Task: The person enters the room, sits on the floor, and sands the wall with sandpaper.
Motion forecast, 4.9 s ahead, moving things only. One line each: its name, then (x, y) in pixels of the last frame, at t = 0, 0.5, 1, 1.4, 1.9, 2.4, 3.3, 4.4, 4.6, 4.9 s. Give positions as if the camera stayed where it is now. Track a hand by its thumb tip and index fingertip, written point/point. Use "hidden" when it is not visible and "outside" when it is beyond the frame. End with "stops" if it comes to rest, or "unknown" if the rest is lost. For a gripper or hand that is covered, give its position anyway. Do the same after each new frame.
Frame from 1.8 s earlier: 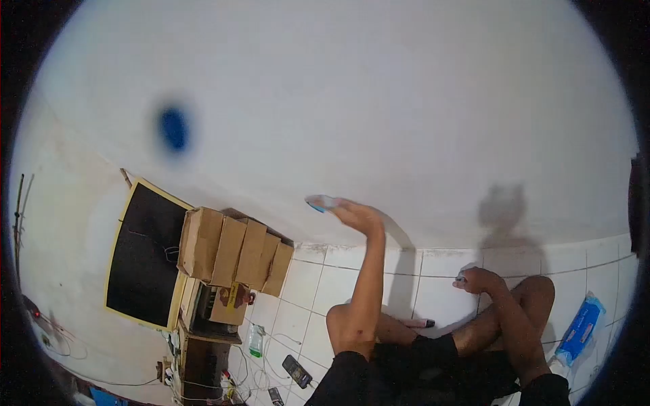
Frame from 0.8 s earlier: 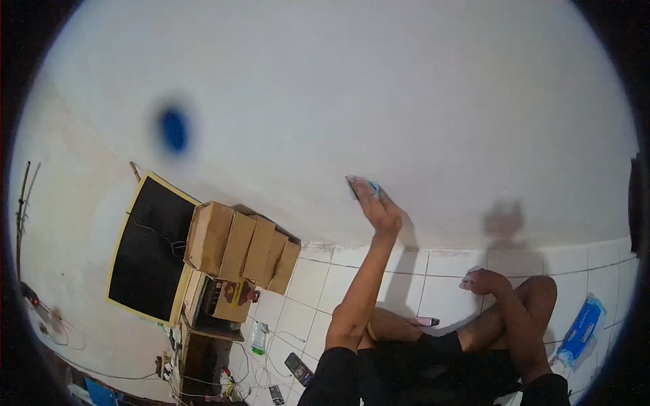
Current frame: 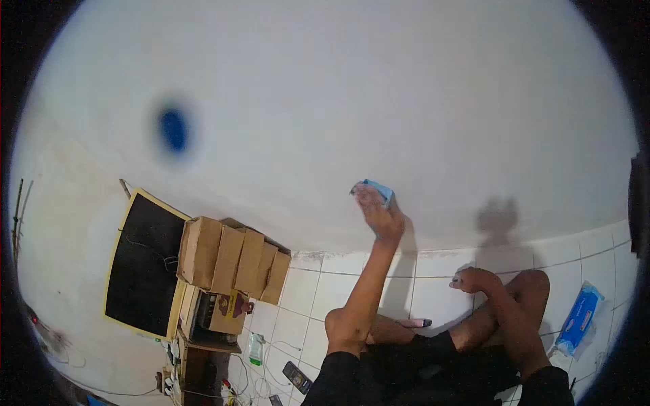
light blue sandpaper sheet: (374, 192) (428, 212) (431, 248) (436, 260) (431, 279) (441, 271) (355, 167) (335, 171) (352, 167) (359, 155)
small folded grey sandpaper scrap: (456, 280) (457, 281) (455, 268) (459, 259) (410, 282) (398, 282) (403, 279) (408, 284) stops
left hand: (397, 201)/(377, 184) (428, 225)/(431, 202) (419, 245)/(427, 243) (423, 257)/(431, 255) (424, 281)/(426, 273) (406, 282)/(409, 276) (405, 280)/(405, 278) (411, 285)/(409, 280) (414, 287)/(412, 281) (416, 288)/(414, 282)
right hand: (450, 287)/(457, 282) (452, 286)/(460, 284) (448, 279)/(451, 269) (446, 262)/(445, 264) (434, 283)/(432, 277) (440, 270)/(434, 266) (360, 183)/(332, 171) (343, 186)/(310, 158) (368, 184)/(332, 158) (392, 181)/(358, 159)

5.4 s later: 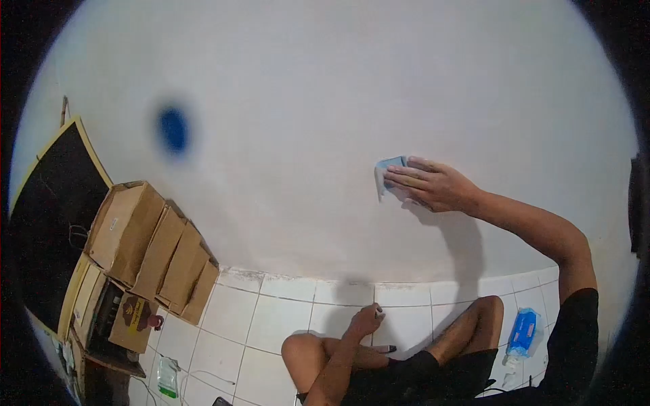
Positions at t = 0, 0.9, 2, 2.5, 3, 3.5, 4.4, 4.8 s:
light blue sandpaper sheet: (391, 173) (353, 177) (442, 171) (443, 170) (439, 169) (442, 169) (466, 171) (466, 171)
small folded grey sandpaper scrap: (379, 313) (383, 315) (378, 317) hidden hidden hidden hidden (459, 266)
left hand: (383, 316)/(378, 312) (387, 316)/(382, 310) (384, 319)/(378, 315) (456, 228)/(452, 195) (434, 197)/(429, 167) (439, 197)/(430, 166) (481, 177)/(448, 159) (484, 167)/(445, 156)
right hand: (411, 202)/(393, 181) (325, 223)/(301, 200) (462, 198)/(447, 169) (463, 197)/(452, 169) (455, 196)/(448, 168) (458, 182)/(464, 171) (478, 194)/(481, 181) (459, 268)/(455, 263)

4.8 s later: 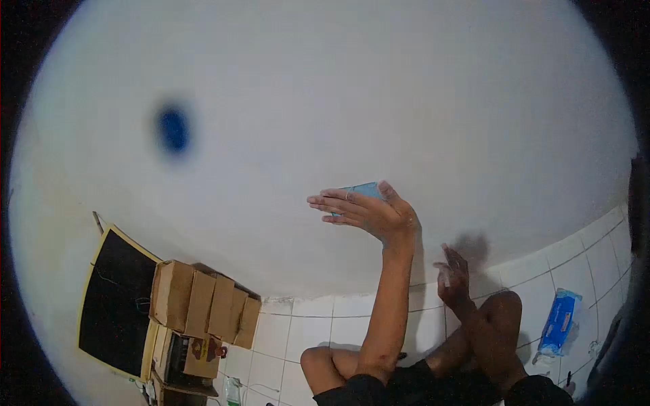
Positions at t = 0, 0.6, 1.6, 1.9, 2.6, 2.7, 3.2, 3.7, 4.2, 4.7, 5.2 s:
light blue sandpaper sheet: (359, 196) (356, 203) (314, 197) (321, 202) (259, 172) (286, 177) (318, 192) (359, 225) (421, 306) (405, 297) (289, 179)
small folded grey sandpaper scrap: (444, 270) (444, 271) (444, 271) (444, 271) (444, 270) (444, 271) (444, 271) (446, 271) (415, 290) (386, 305) (360, 317)
left hand: (388, 177)/(325, 193) (379, 208)/(360, 184) (340, 211)/(324, 187) (336, 217)/(323, 192) (285, 182)/(259, 162) (305, 188)/(280, 168) (325, 205)/(310, 180) (354, 233)/(348, 210) (416, 306)/(421, 295) (397, 297)/(394, 288) (365, 313)/(366, 309)
right hand: (444, 272)/(439, 267) (444, 272)/(442, 272) (444, 271)/(442, 271) (444, 271)/(441, 272) (443, 269)/(440, 271) (444, 270)/(442, 272) (444, 272)/(439, 264) (446, 271)/(444, 254) (423, 290)/(404, 292) (408, 300)/(401, 291) (312, 199)/(272, 186)

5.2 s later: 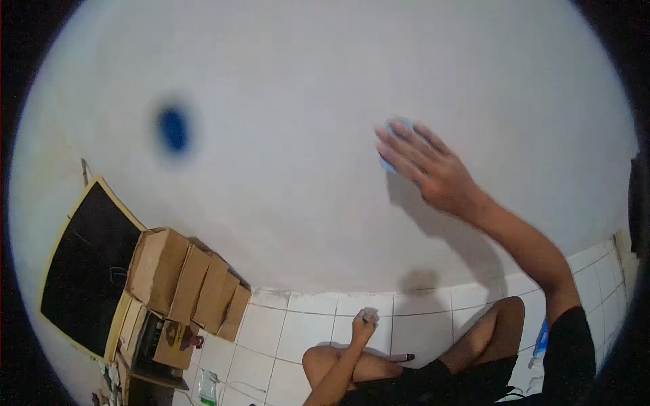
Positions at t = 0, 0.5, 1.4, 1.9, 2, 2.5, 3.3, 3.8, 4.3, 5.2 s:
light blue sandpaper sheet: (396, 145) (359, 209) (366, 241) (369, 256) (368, 254) (364, 246) (365, 217) (366, 227) (360, 133) (393, 287)
small folded grey sandpaper scrap: (369, 317) (381, 312) (381, 312) (382, 314) (381, 314) (382, 312) (381, 317) (384, 317) (386, 315) (381, 318)
left hand: (374, 313)/(375, 309) (384, 312)/(382, 309) stops
right hand: (408, 172)/(381, 146) (369, 233)/(342, 226) (314, 165)/(282, 157) (376, 265)/(346, 263) (375, 249)/(341, 247) (377, 254)/(348, 246) (385, 237)/(358, 226) (391, 245)/(362, 237) (378, 167)/(351, 145) (404, 297)/(393, 287)

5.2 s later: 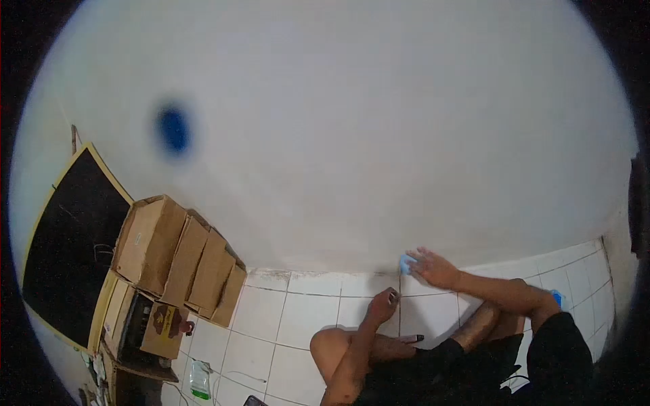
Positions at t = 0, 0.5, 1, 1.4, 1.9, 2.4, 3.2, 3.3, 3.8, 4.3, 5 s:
light blue sandpaper sheet: (408, 264) (407, 301) (356, 175) (390, 164) (392, 172) (384, 41) (387, 118) (408, 194) (432, 143) (449, 121) (455, 163)
small folded grey sandpaper scrap: (393, 297) (405, 296) (418, 294) (412, 303) stops
left hand: (399, 296)/(394, 296) (410, 301)/(411, 303) (361, 161)/(332, 145) (401, 163)/(375, 137) (403, 172)/(379, 143) (401, 45)/(370, 3) (397, 118)/(367, 87) (417, 193)/(396, 166) (442, 142)/(419, 108) (458, 120)/(436, 85) (457, 163)/(452, 133)
right hand: (419, 275)/(408, 264) (419, 291)/(417, 300) (419, 284)/(413, 295) (415, 307)/(411, 307) (414, 306)/(410, 310) (408, 306)/(407, 308) (414, 310)/(406, 305) (412, 311)/(406, 307) (412, 308)/(408, 306) stops

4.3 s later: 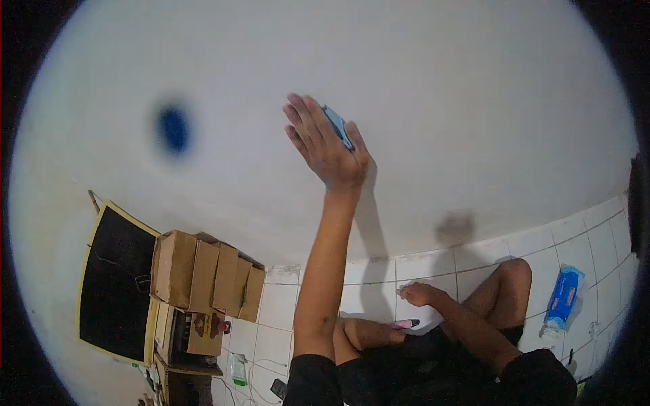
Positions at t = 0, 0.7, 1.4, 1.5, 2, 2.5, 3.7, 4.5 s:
light blue sandpaper sheet: (336, 128) (377, 161) (428, 197) (425, 209) (428, 182) (442, 142) (461, 174) (354, 286)
left hand: (352, 121)/(306, 97) (386, 158)/(363, 130) (430, 196)/(434, 173) (425, 206)/(433, 187) (428, 179)/(427, 153) (449, 140)/(436, 106) (452, 174)/(471, 145) (355, 279)/(341, 263)
right hand: (397, 293)/(404, 295) (397, 294)/(404, 295) (399, 296)/(405, 295) (402, 295)/(404, 295) (397, 296)/(405, 298) (397, 296)/(404, 297) (398, 299)/(407, 299) (561, 158)/(562, 129)

